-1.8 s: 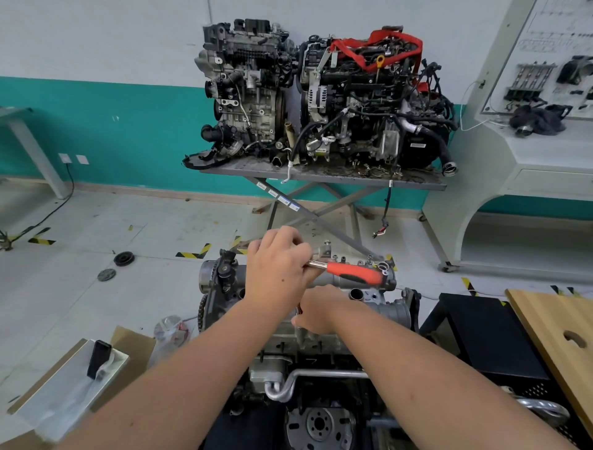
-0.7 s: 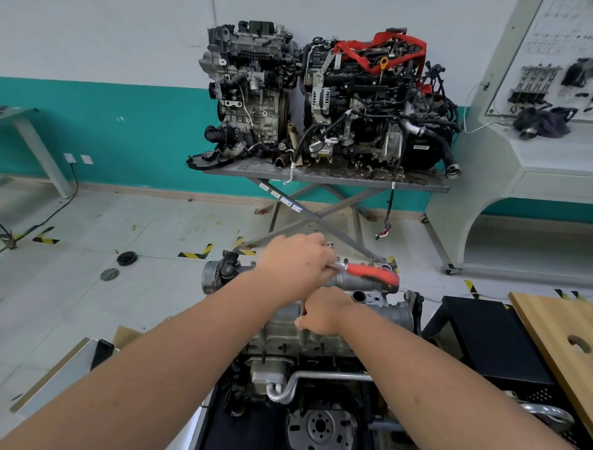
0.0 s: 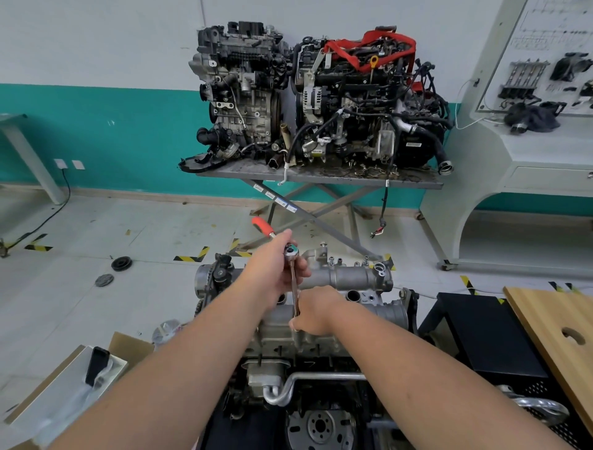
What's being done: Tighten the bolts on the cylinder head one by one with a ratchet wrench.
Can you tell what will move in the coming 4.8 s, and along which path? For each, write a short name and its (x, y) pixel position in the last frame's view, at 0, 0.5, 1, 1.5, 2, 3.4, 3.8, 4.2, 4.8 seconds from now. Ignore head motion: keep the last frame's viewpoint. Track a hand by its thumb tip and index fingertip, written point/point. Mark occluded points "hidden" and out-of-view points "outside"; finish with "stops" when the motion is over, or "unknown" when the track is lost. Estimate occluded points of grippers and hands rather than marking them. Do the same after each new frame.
red-handled ratchet wrench with extension: (276, 238) (331, 252) (298, 283) (282, 235) (317, 270) (318, 261) (269, 275) (276, 236) (327, 272)
left hand: (291, 235)/(298, 248) (320, 251)/(299, 256) (312, 252)/(309, 260) (298, 235)/(298, 247) (316, 257)/(294, 264) (303, 254)/(288, 260) (284, 234)/(302, 240) (295, 247)/(297, 252) (317, 263)/(304, 265)
right hand: (292, 320)/(306, 335) (294, 323)/(300, 323) (292, 314)/(290, 334) (293, 322)/(302, 328) (292, 322)/(302, 334) (294, 320)/(302, 323) (295, 319)/(302, 334) (289, 321)/(301, 321) (292, 320)/(304, 328)

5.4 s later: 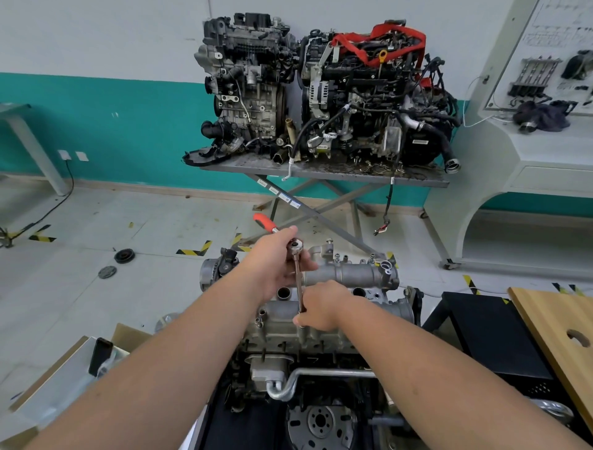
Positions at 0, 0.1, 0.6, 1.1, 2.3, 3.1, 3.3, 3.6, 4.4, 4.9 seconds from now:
red-handled ratchet wrench with extension: (277, 231) (286, 230) (341, 260) (256, 250) (271, 269) (328, 237) (337, 267) (317, 279) (298, 228) (287, 231)
left hand: (294, 229)/(303, 244) (301, 228)/(309, 250) (324, 252)/(314, 258) (282, 226)/(302, 234) (288, 232)/(309, 234) (318, 248)/(303, 251) (327, 258)/(308, 262) (328, 250)/(317, 261) (310, 227)/(311, 245) (293, 244)/(305, 243)
right hand: (296, 317)/(315, 321) (297, 317)/(315, 319) (296, 319)/(310, 323) (296, 316)/(314, 321) (297, 315)/(309, 328) (295, 317)/(313, 318) (297, 316)/(309, 321) (292, 304)/(294, 300) (297, 316)/(315, 330) (292, 306)/(304, 315)

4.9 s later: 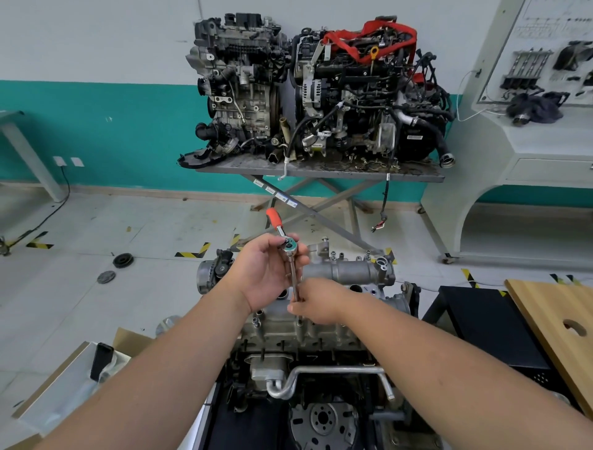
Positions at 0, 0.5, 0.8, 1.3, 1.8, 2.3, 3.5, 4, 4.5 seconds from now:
red-handled ratchet wrench with extension: (281, 230) (270, 218) (249, 222) (229, 228) (266, 232) (230, 278) (273, 279) (213, 249) (284, 251)
left hand: (287, 243)/(299, 242) (278, 236)/(285, 232) (259, 239)/(260, 230) (242, 242)/(245, 235) (258, 242)/(254, 252) (248, 250)/(259, 232) (253, 319)/(252, 318) stops
right hand: (288, 305)/(300, 313) (275, 294)/(286, 304) (256, 298)/(272, 308) (243, 304)/(260, 312) (242, 307)/(262, 314) (257, 241)/(233, 211) (226, 251)/(219, 234) (214, 244)/(231, 254) (242, 231)/(233, 230)

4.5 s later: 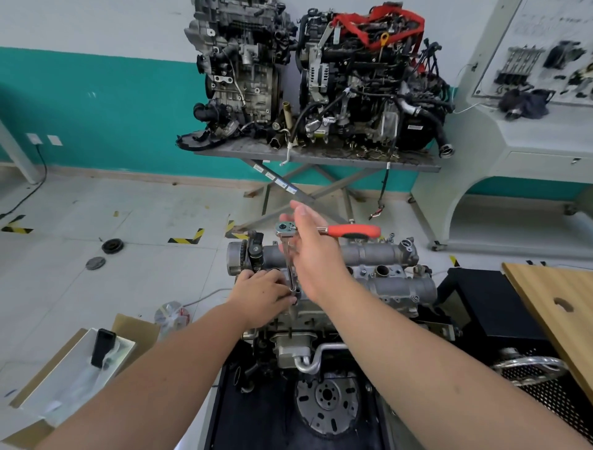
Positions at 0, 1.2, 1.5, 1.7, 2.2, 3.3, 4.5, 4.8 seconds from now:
red-handled ratchet wrench with extension: (328, 230) (328, 224) (310, 263) (268, 262) (261, 213) (258, 259) (248, 256) (256, 221)
right hand: (298, 209)/(288, 208) (290, 209)/(290, 210) (281, 226)/(273, 208) (281, 235)/(269, 223) (272, 216)/(275, 231) (266, 247)/(256, 226) (261, 245)/(263, 227) (266, 219)/(277, 234)

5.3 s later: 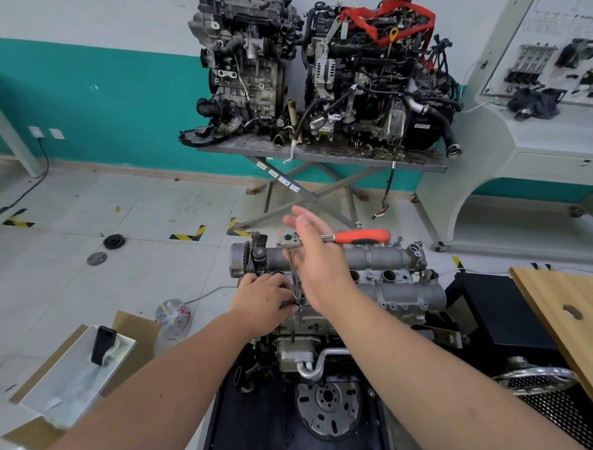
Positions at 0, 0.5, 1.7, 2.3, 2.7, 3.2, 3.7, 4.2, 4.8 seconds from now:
red-handled ratchet wrench with extension: (334, 238) (259, 262) (287, 274) (265, 225) (339, 232) (281, 268) (263, 238) (346, 244) (278, 271)
right hand: (299, 219)/(289, 212) (271, 252)/(270, 223) (289, 247)/(277, 232) (277, 226)/(286, 237) (297, 220)/(296, 229) (298, 244)/(281, 232) (276, 235)/(283, 239) (307, 222)/(295, 222) (289, 258)/(274, 228)

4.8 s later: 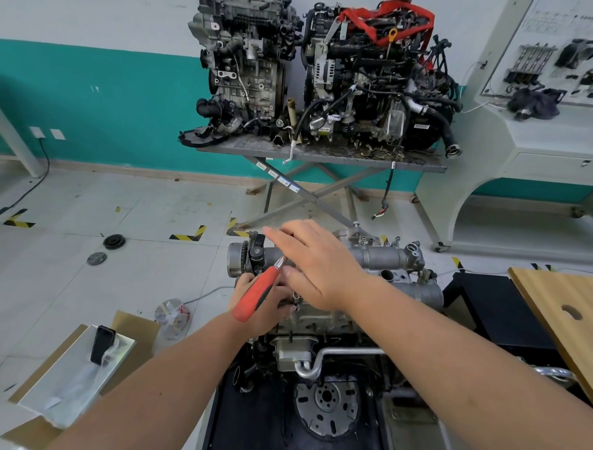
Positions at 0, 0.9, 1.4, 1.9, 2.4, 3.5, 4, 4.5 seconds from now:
red-handled ratchet wrench with extension: (274, 271) (338, 243) (272, 271) (265, 264) (327, 226) (264, 232) (339, 240) (274, 266)
right hand: (285, 257)/(270, 227) (301, 221)/(291, 213) (288, 252)/(275, 238) (273, 254)/(261, 245) (284, 231)/(283, 233) (275, 229)/(284, 244) (303, 217)/(290, 218) (281, 249)/(282, 233)

